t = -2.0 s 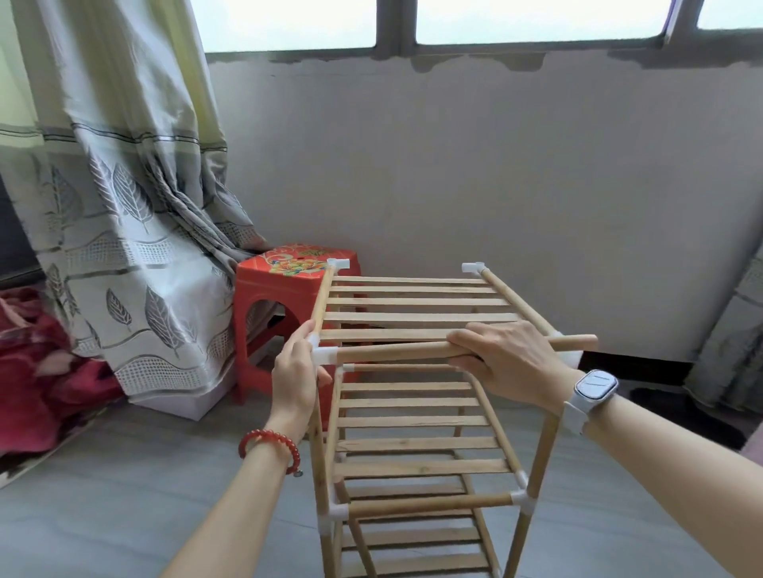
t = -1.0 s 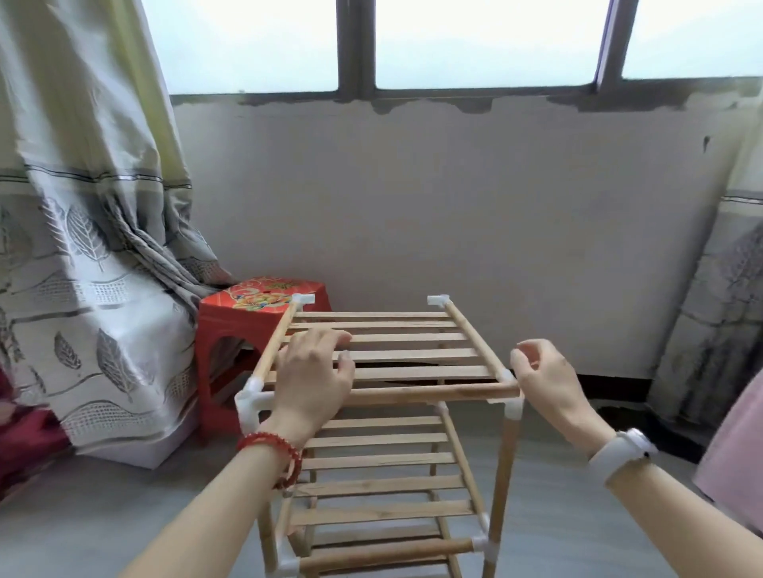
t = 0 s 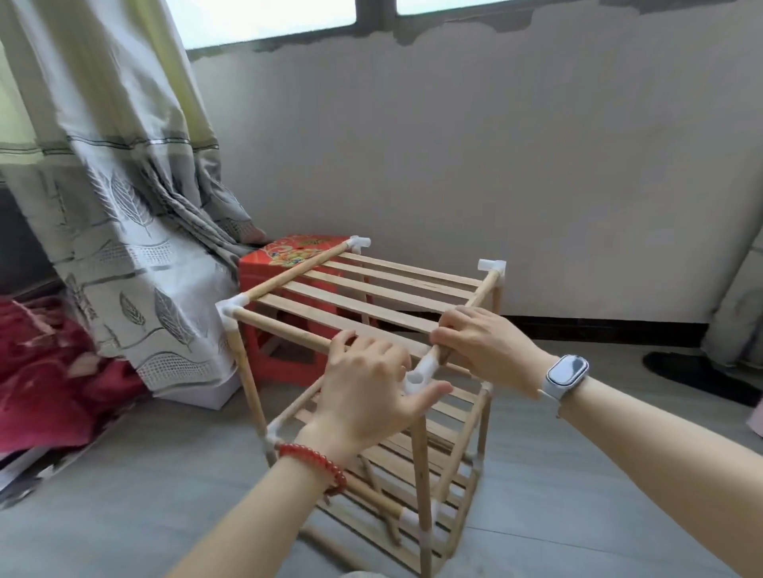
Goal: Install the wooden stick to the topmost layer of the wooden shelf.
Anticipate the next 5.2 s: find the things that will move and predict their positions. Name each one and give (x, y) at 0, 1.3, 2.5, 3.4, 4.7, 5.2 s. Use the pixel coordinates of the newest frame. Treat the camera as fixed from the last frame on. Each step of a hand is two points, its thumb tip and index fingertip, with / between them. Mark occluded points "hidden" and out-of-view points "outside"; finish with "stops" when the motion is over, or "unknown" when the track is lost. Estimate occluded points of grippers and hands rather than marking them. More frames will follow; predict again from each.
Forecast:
wooden slatted shelf: (381, 399) (428, 389) (413, 403) (431, 401) (456, 384) (513, 391)
round wooden stick: (316, 342) (315, 310) (311, 322) (319, 311) (415, 335) (476, 347)
left hand: (440, 373)/(403, 380) (349, 391)/(333, 350) (334, 397)/(313, 378) (348, 362)/(351, 373) (568, 402)/(515, 380) (590, 336)/(549, 374)
right hand: (443, 356)/(437, 343) (371, 329)/(376, 333) (293, 342)/(307, 355) (389, 332)/(411, 357) (565, 312)/(547, 313) (649, 318)/(612, 321)

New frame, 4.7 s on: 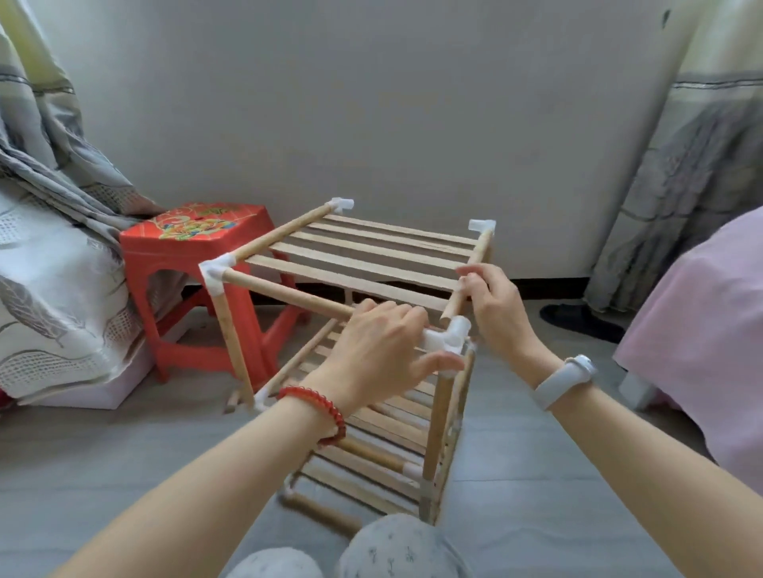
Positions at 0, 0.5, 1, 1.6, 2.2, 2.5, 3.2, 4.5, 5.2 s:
wooden slatted shelf: (364, 352) (410, 356) (396, 352) (394, 347) (397, 363) (439, 351) (444, 348) (419, 352) (385, 344)
round wooden stick: (316, 304) (436, 301) (438, 280) (427, 286) (432, 331) (405, 300) (386, 270) (338, 236) (265, 225)
left hand: (465, 358)/(419, 342) (488, 293)/(453, 333) (496, 291)/(470, 335) (546, 309)/(520, 304) (523, 359)/(497, 349) (446, 339)/(445, 342) (433, 314)/(427, 316) (324, 276)/(338, 272) (379, 291)/(380, 286)
right hand: (468, 272)/(452, 274) (540, 273)/(510, 279) (509, 275)/(498, 274) (499, 286)/(502, 285) (510, 296)/(508, 320) (466, 296)/(474, 317) (461, 282)/(468, 310) (413, 280)/(415, 303) (483, 260)/(468, 271)

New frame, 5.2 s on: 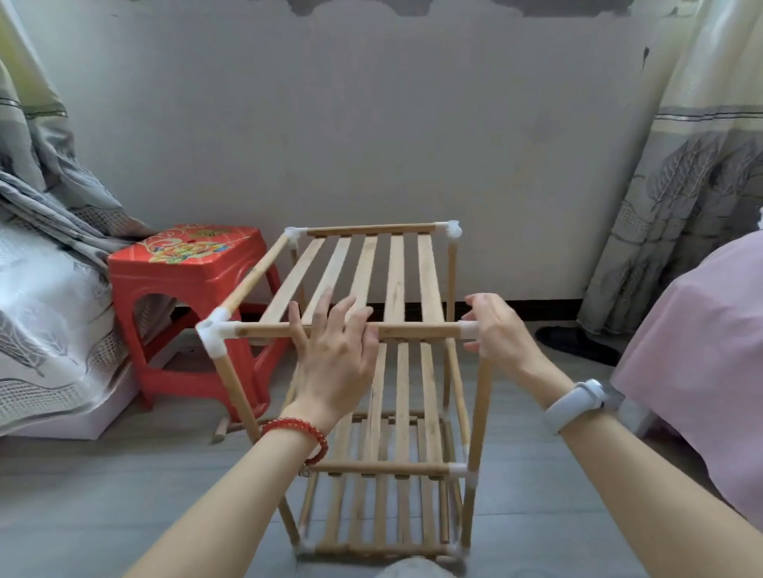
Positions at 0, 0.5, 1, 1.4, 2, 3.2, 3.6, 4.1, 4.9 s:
wooden slatted shelf: (376, 375) (333, 376) (328, 388) (340, 350) (348, 404) (306, 378) (300, 397) (299, 392) (301, 399)
round wooden stick: hidden (472, 486) (472, 486) (472, 486) (470, 469) (388, 434) (330, 411) (350, 360) (311, 367)
left hand: (370, 325)/(370, 318) (288, 339)/(297, 322) (359, 381)/(364, 353) (457, 451)/(462, 434) (426, 484)/(427, 468) (299, 483)/(319, 443) (260, 465)/(275, 444) (176, 346)/(166, 334) (112, 372)/(118, 341)
right hand: (476, 292)/(461, 303) (346, 355)/(350, 325) (418, 366)/(401, 363) (507, 472)/(497, 475) (471, 504)/(477, 502) (410, 444)/(403, 442) (341, 423)/(334, 415) (301, 360)/(281, 345) (235, 374)/(230, 364)

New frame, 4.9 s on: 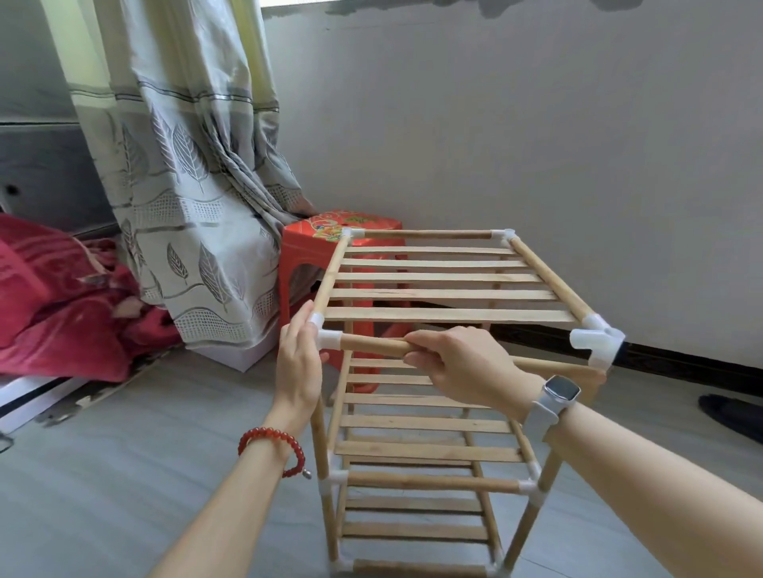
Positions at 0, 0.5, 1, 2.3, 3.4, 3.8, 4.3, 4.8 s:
wooden slatted shelf: (429, 387) (431, 388) (445, 385) (448, 396) (466, 390) (469, 397) (450, 388) (476, 386)
round wooden stick: (465, 358) (449, 358) (435, 360) (361, 354) (379, 332) (385, 334) (374, 330) (457, 331)
left hand: (306, 316)/(310, 293) (415, 326)/(412, 315) (531, 375)/(512, 387) (473, 410)/(448, 408) (478, 383)/(447, 355) (479, 367)/(461, 324) (420, 393)/(439, 353) (545, 372)/(578, 349)
right hand: (401, 344)/(393, 335) (543, 308)/(527, 298) (581, 329)/(573, 345) (481, 384)/(478, 374) (494, 384)/(477, 366) (431, 419)/(456, 418) (482, 433)/(478, 430) (602, 397)/(602, 379)

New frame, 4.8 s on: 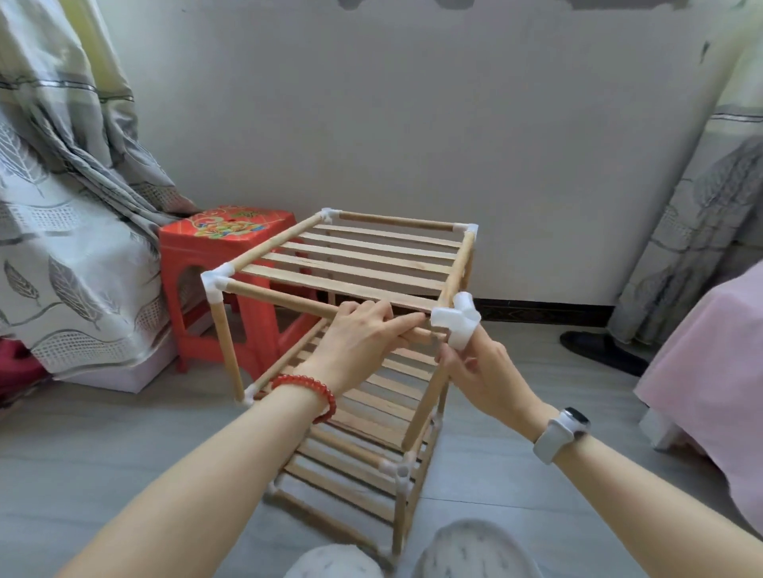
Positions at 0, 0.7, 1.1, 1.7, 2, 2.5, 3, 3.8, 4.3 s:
wooden slatted shelf: (352, 358) (374, 363) (370, 360) (370, 362) (371, 366) (373, 366) (368, 363) (367, 368) (345, 383)
round wooden stick: (328, 311) (339, 313) (334, 312) (335, 313) (337, 316) (334, 314) (328, 317) (268, 320) (213, 333)
left hand: (400, 334)/(423, 310) (418, 336)/(430, 318) (416, 339)/(430, 323) (437, 330)/(447, 311) (441, 334)/(447, 329) (413, 333)/(415, 325) (425, 339)/(430, 330) (368, 369)/(347, 360) (327, 387)/(293, 392)
right hand: (442, 346)/(441, 331) (466, 366)/(468, 349) (451, 368)/(457, 349) (446, 368)/(459, 354) (451, 381)/(456, 365) (477, 305)/(446, 336) (463, 305)/(440, 342) (417, 311)/(411, 300) (313, 375)/(301, 358)

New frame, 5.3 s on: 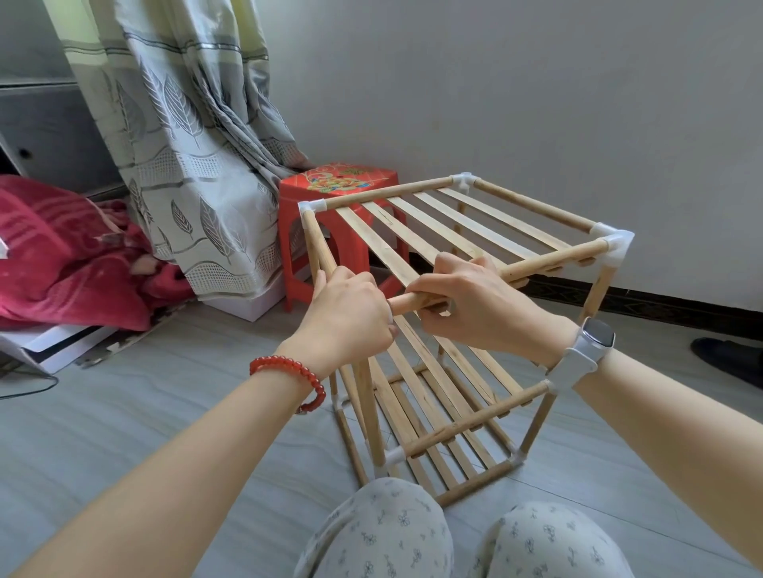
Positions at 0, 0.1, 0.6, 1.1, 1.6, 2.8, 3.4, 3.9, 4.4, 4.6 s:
wooden slatted shelf: (441, 334) (439, 335) (452, 338) (452, 330) (451, 326) (442, 344) (475, 331) (526, 294) (481, 291) (481, 291)
round wooden stick: (325, 260) (326, 258) (331, 262) (333, 250) (339, 240) (337, 227) (378, 217) (460, 219) (485, 212) hidden
left hand: (398, 315)/(380, 313) (396, 313)/(379, 311) (404, 324)/(401, 311) (365, 281)/(383, 301) (362, 276)/(385, 274) (357, 241)/(353, 251) (411, 236)/(398, 241) (466, 221)/(462, 207) (310, 339)/(310, 330) (309, 377)/(304, 369)
right hand: (418, 308)/(403, 301) (419, 308)/(403, 299) (430, 321)/(406, 293) (464, 252)/(469, 281) (449, 245)/(446, 276) (603, 248)/(588, 267) (625, 248)/(620, 246) (536, 221)/(527, 212) (362, 336)/(356, 330) (365, 355)/(364, 351)

